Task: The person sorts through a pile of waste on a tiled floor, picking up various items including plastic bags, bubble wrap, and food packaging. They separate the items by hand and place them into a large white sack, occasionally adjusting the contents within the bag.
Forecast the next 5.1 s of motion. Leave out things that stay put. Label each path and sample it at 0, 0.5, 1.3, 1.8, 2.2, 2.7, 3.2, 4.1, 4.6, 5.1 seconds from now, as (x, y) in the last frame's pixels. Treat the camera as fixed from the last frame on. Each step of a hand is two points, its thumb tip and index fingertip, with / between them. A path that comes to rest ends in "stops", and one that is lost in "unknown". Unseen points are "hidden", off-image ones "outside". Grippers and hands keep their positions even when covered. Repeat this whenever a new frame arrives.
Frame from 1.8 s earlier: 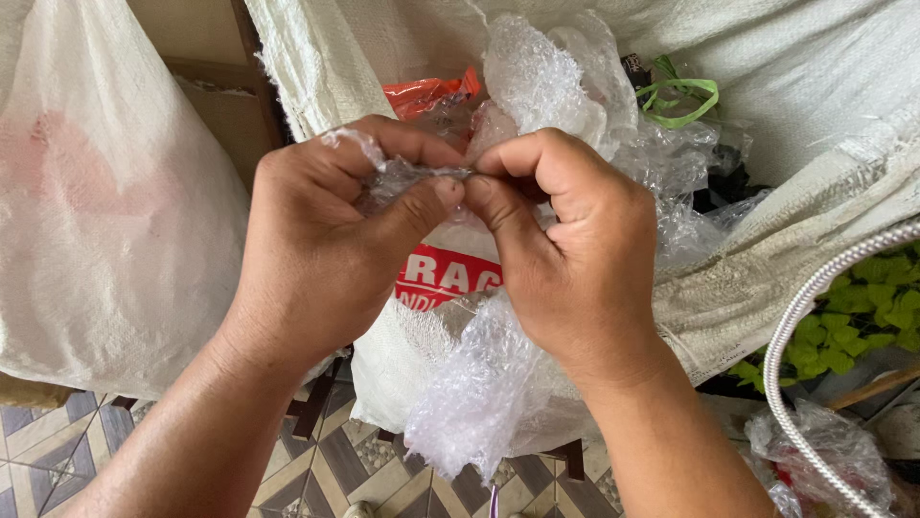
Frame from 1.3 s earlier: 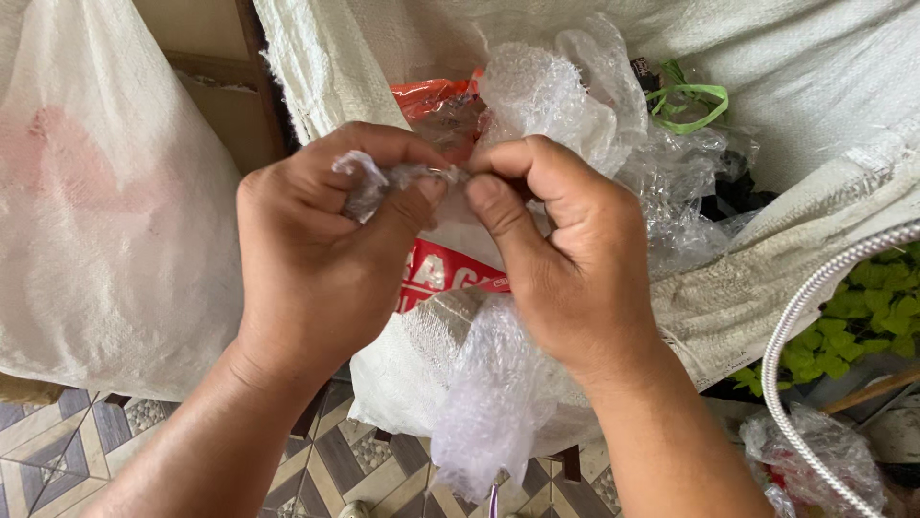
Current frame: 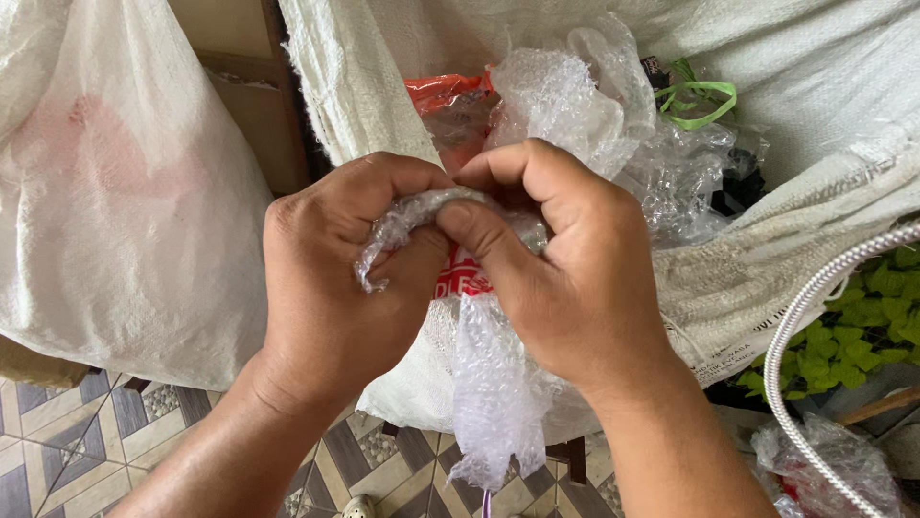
bubble wrap with red fragile tape: (467, 281) (462, 278) (453, 266) (450, 157) (439, 163) (438, 170) (475, 183) (482, 217) (572, 240) (559, 290)
left hand: (447, 219)/(451, 191) (431, 178)/(450, 199) (444, 211)/(446, 181) (432, 227)/(444, 173) (435, 191)/(446, 194) (447, 201)/(457, 192) (451, 206)/(475, 201) (473, 223)/(480, 234) (519, 245)/(512, 240) (571, 238)/(575, 223)
right hand: (447, 214)/(461, 195) (481, 206)/(471, 196) (487, 181)/(476, 188) (546, 129)/(532, 164) (479, 178)/(472, 179) (464, 181)/(472, 179) (526, 153)/(514, 186) (520, 193)/(506, 205) (702, 201)/(797, 131) (559, 243)/(579, 204)

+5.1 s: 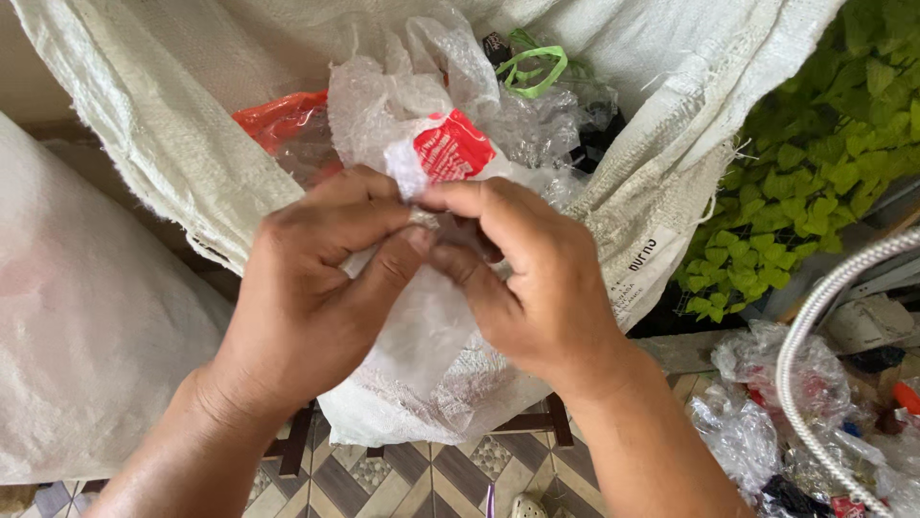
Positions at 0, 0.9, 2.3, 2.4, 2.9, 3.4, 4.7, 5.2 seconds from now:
bubble wrap with red fragile tape: (428, 288) (428, 217) (441, 158) (438, 155) (448, 159) (450, 164) (462, 156) (455, 159)
left hand: (425, 236)/(429, 220) (355, 202)/(340, 169) (417, 189)/(404, 196) (420, 186)/(401, 195) (410, 176)/(407, 154) (425, 179)/(417, 158) (405, 171)/(406, 163) (429, 177)/(421, 143)
right hand: (419, 243)/(420, 202) (483, 183)/(488, 169) (475, 177)/(452, 173) (440, 200)/(444, 160) (454, 188)/(444, 155) (449, 192)/(444, 150) (472, 163)/(468, 128) (468, 176)/(446, 110)

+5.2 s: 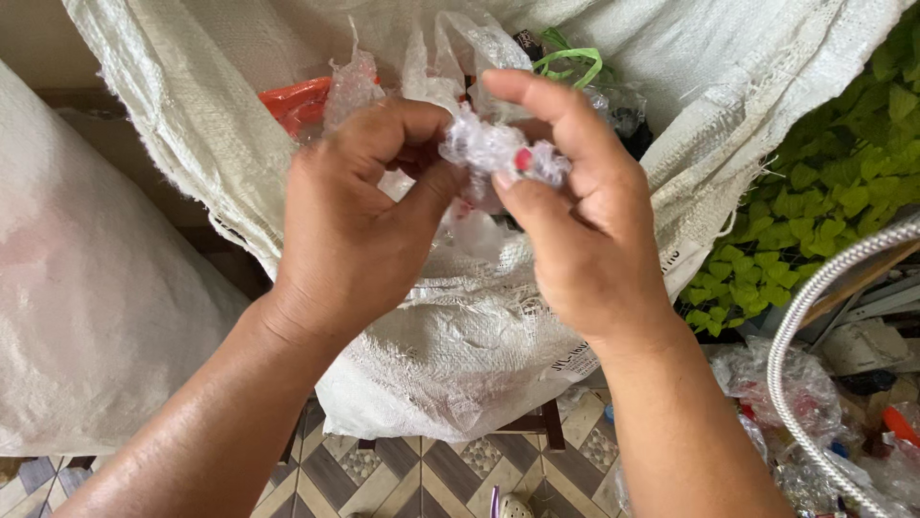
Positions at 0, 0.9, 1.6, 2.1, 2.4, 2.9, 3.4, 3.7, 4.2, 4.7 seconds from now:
bubble wrap with red fragile tape: (492, 155) (484, 157) (514, 164) (440, 116) hidden hidden hidden hidden hidden hidden
large white woven sack: (482, 285) (482, 285) (482, 285) (488, 278) (484, 309) (466, 312) (444, 263) stops
left hand: (462, 171)/(457, 137) (460, 176)/(457, 142) (480, 197)/(468, 136) (457, 301)/(420, 229) (472, 355)/(467, 300) (419, 308)/(415, 288) (499, 448)/(523, 439) outside outside outside
right hand: (506, 173)/(489, 105) (481, 151)/(486, 143) (498, 171)/(496, 156) (474, 118)/(461, 80) (451, 279)/(455, 275) (450, 217)/(450, 207) (685, 438)/(695, 419) outside outside outside

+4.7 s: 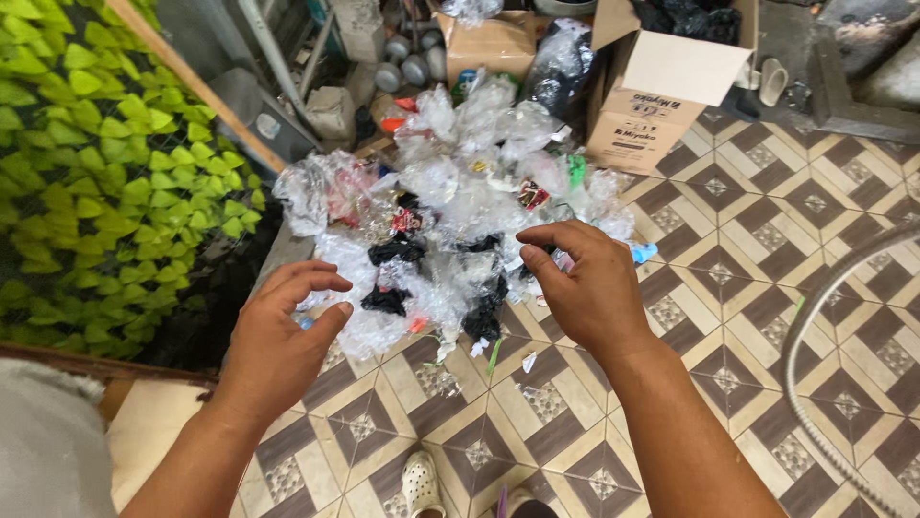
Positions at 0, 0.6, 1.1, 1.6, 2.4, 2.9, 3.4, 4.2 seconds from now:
clear plastic bag with green trim: (567, 234) (567, 234) (567, 234) (567, 234) (567, 234) (567, 234) (585, 226) (574, 198)
left hand: (346, 314)/(343, 294) (449, 273)/(445, 256) (549, 224)/(541, 210) (567, 134)/(559, 123) (608, 129)/(598, 123) (591, 182)/(583, 178) (579, 212)/(574, 204) (625, 204)/(599, 166)
right hand: (525, 253)/(525, 240) (626, 206)/(621, 194) (706, 149)/(695, 141) (678, 90)/(667, 85) (681, 90)/(668, 83) (642, 186)/(634, 156) (619, 238)/(610, 192) (598, 177)/(594, 174)

